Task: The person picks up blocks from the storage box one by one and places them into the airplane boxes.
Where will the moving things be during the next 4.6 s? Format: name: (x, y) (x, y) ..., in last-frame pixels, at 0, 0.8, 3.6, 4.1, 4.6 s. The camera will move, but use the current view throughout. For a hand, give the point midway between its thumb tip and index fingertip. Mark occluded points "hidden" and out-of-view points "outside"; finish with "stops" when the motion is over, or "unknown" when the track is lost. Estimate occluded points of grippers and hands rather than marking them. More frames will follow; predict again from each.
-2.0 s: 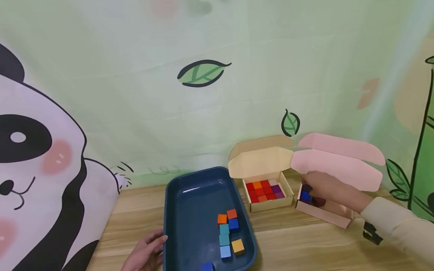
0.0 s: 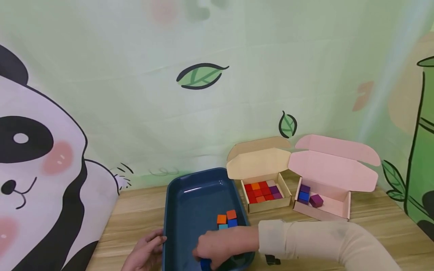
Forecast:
dark blue block: (205, 264) (219, 229) (323, 206) stops
right hand: (204, 256) (215, 224) (306, 196) (299, 192) (237, 187)

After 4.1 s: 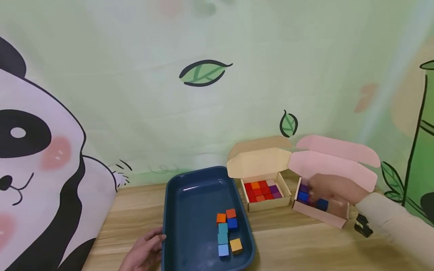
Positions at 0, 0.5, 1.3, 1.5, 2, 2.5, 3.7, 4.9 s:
orange block: (221, 218) (221, 218) (221, 218) (221, 218) (222, 220) (218, 222) (273, 190) (314, 190)
right hand: (299, 192) (237, 186) (215, 212) (217, 214) (222, 216) (219, 218) (265, 189) (301, 186)

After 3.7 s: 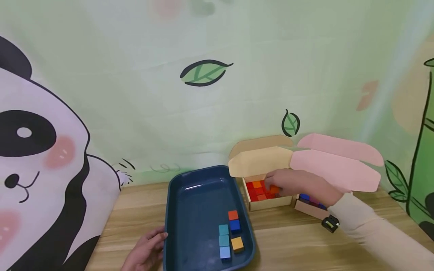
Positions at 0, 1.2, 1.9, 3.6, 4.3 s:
orange block: (275, 190) (317, 189) stops
right hand: (267, 188) (303, 186) (299, 185) (296, 180) (220, 217)

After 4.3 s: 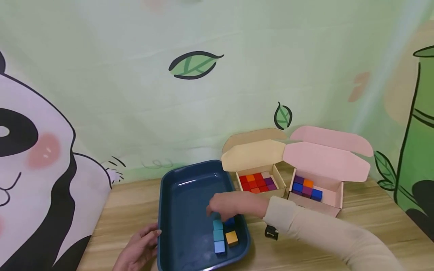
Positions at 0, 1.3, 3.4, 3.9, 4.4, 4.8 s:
teal block: (218, 224) (240, 191) hidden (324, 198) stops
right hand: (214, 213) (235, 189) unknown

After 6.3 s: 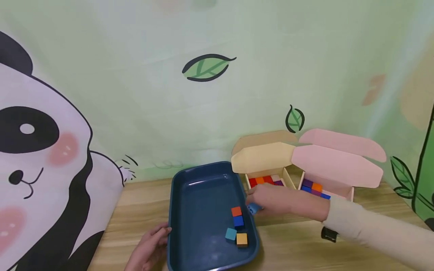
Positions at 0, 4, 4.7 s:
light blue block with S mark: (254, 208) hidden (328, 192)

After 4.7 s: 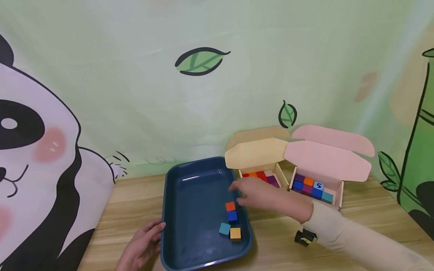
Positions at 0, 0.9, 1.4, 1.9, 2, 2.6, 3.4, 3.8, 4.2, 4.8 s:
red-orange block: (230, 206) (224, 206) (221, 206) (221, 207) (218, 204) (200, 195) (209, 192) (216, 188) (224, 185) (243, 186)
right hand: (231, 193) (221, 203) (218, 198) (218, 199) (216, 198) (199, 194) (205, 191) (212, 188) (219, 184) (236, 184)

